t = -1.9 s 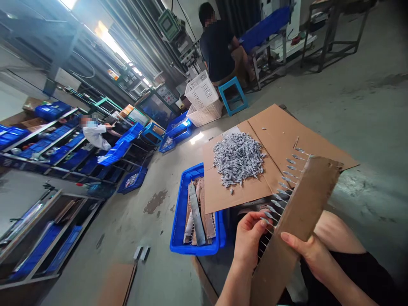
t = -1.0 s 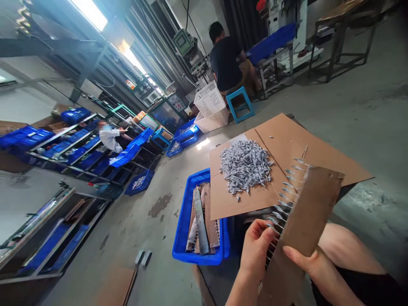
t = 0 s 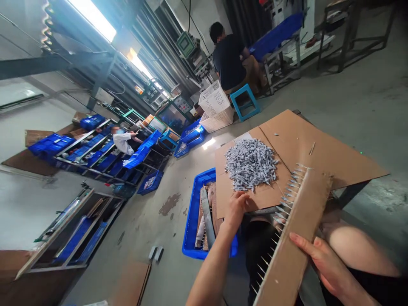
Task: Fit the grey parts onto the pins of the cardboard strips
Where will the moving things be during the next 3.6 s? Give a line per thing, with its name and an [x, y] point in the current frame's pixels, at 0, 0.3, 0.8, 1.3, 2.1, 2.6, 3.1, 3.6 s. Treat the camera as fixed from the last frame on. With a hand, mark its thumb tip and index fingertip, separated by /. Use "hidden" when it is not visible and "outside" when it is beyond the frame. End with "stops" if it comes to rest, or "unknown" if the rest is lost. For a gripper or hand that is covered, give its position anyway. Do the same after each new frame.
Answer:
cardboard strip with pins: [295, 238] [293, 238] [303, 247] [305, 248] [305, 247] [306, 247] [299, 234] [297, 235]
left hand: [247, 201]/[252, 199] [246, 202]/[250, 203] [278, 226]/[274, 226] [275, 225]/[273, 227] [278, 228]/[273, 229] [283, 232]/[278, 233] [277, 215]/[273, 217] [254, 193]/[255, 191]
right hand: [291, 232]/[286, 238] [292, 228]/[288, 234] [293, 238]/[291, 241] [295, 240]/[293, 243] [294, 241]/[291, 244] [293, 242]/[292, 241] [287, 232]/[285, 235] [286, 232]/[284, 236]

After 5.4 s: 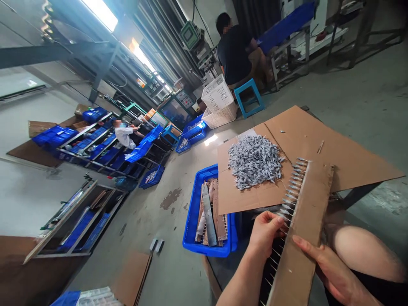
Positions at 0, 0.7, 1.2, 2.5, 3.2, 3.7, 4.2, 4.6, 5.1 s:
left hand: [285, 218]/[279, 224] [254, 194]/[256, 192] [277, 220]/[274, 226] [278, 220]/[274, 226] [282, 222]/[279, 229] [286, 219]/[281, 226] [241, 189]/[242, 188] [268, 212]/[267, 215] [278, 222]/[274, 229]

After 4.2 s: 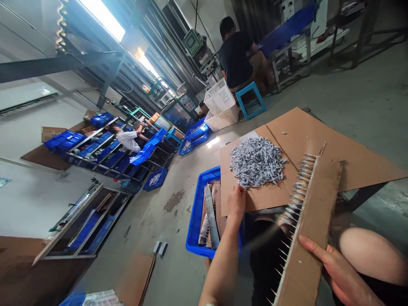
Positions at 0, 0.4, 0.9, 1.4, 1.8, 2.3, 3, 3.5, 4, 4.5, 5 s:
cardboard strip with pins: [310, 232] [313, 238] [312, 241] [312, 241] [312, 241] [307, 235] [301, 263] [295, 260] [298, 252] [298, 250] [306, 260]
small grey part: hidden [278, 223] [285, 226] [286, 228] [290, 231] hidden hidden hidden hidden hidden hidden
small grey part: hidden hidden hidden hidden hidden hidden [292, 182] [292, 182] [292, 182] [281, 181] [287, 221]
left hand: [244, 191]/[245, 190] [272, 215]/[271, 218] [282, 225]/[279, 232] [284, 227]/[280, 235] [294, 231]/[286, 238] [297, 269]/[287, 259] [275, 236]/[271, 236] [292, 231]/[286, 234] [272, 196]/[271, 200] [279, 186]/[282, 184] [279, 218]/[275, 221]
right hand: [299, 235]/[296, 234] [300, 240]/[297, 245] [299, 240]/[294, 245] [299, 241]/[294, 247] [298, 240]/[295, 244] [296, 235]/[292, 242] [304, 237]/[299, 232] [297, 237]/[289, 232] [298, 234]/[291, 230] [299, 233]/[290, 227] [302, 240]/[298, 232]

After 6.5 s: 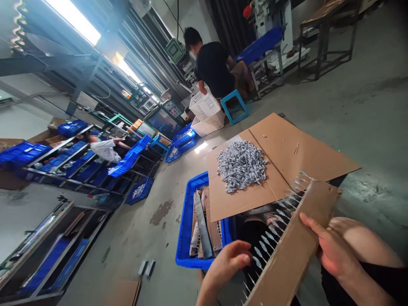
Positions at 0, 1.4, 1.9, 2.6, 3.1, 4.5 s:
cardboard strip with pins: [293, 247] hidden [310, 235] [304, 234] [294, 232] [291, 236]
left hand: [249, 255]/[251, 247] [266, 260]/[278, 276] [282, 244]/[290, 258] [286, 236]/[279, 242] [279, 236]/[274, 242] [282, 216]/[274, 219]

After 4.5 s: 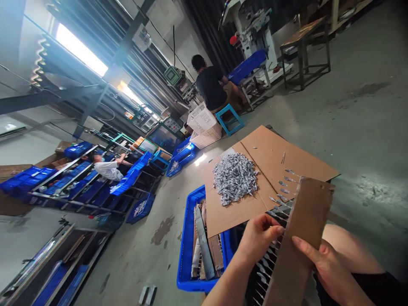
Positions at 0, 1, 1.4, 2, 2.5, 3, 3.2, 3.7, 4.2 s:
cardboard strip with pins: [298, 248] [298, 250] [299, 251] [305, 258] [307, 261] stops
small grey part: [272, 199] [270, 200] [271, 201] [272, 227] [276, 231] stops
left hand: [286, 226]/[279, 230] [267, 196]/[263, 203] [268, 197]/[267, 196] [269, 221]/[266, 227] [273, 227]/[272, 233] [270, 227]/[269, 234] [272, 227]/[270, 234] [273, 228]/[271, 234] [276, 230]/[274, 237]
right hand: [293, 236]/[288, 234] [291, 239]/[284, 231] [292, 239]/[283, 229] [296, 242]/[290, 237] [297, 246]/[289, 239] stops

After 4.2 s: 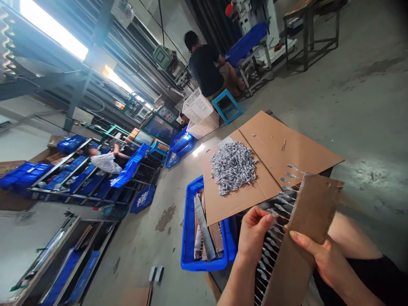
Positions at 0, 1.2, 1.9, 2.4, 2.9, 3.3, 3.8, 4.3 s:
cardboard strip with pins: [301, 243] [295, 204] hidden hidden [333, 204] [320, 210] [318, 219] [331, 224]
right hand: [292, 229]/[289, 222] [292, 183]/[292, 185] unknown

